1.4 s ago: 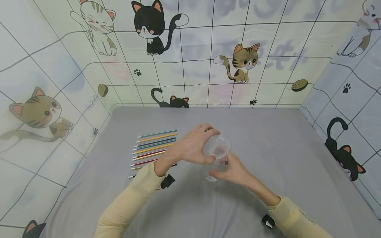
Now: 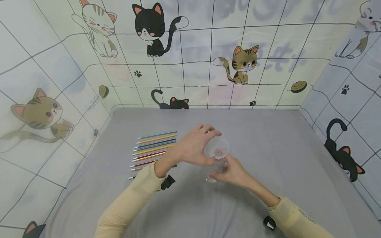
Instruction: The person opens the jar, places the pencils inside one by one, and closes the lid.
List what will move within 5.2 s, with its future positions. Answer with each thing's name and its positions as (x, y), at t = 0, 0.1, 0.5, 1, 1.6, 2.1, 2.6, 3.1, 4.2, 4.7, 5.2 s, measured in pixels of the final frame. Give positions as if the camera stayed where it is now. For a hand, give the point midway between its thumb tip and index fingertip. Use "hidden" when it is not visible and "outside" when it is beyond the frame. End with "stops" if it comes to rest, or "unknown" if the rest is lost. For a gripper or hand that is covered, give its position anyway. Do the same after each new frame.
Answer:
clear round jar lid: (217, 148) (217, 148) (217, 147) (218, 147) (217, 146) (216, 146) (217, 146) (217, 145) (187, 162) (193, 188) (196, 196)
left hand: (220, 147) (220, 147) (222, 146) (222, 147) (222, 148) (221, 146) (222, 146) (223, 145) (193, 164) (199, 188) (202, 198)

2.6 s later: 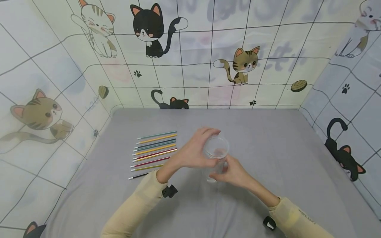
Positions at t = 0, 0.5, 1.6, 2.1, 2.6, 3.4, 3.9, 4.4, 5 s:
clear round jar lid: (216, 147) (217, 145) (186, 162) (193, 188) (196, 196) stops
left hand: (222, 147) (223, 146) (192, 164) (199, 188) (202, 199) (183, 168) (178, 163) stops

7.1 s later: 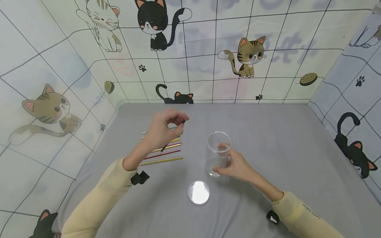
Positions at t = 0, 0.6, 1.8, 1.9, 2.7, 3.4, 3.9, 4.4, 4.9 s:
black pencil: (173, 136) (187, 125) (228, 116) (229, 118) (225, 136) (219, 144) (222, 154) (216, 150) (215, 150)
left hand: (187, 123) (200, 111) (248, 101) (248, 103) (241, 125) (234, 132) (233, 134) (227, 129) (201, 127)

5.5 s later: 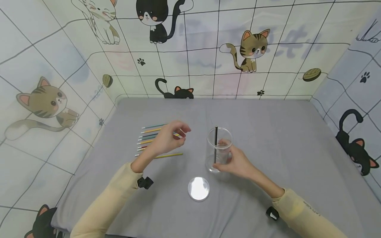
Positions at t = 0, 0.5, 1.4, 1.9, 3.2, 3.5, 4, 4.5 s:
yellow pencil: (160, 157) (160, 157) (160, 157) (160, 157) (159, 158) (160, 156) (165, 146) (172, 140)
left hand: (189, 136) (184, 142) (183, 148) (183, 150) (182, 155) (181, 152) (185, 141) (192, 134)

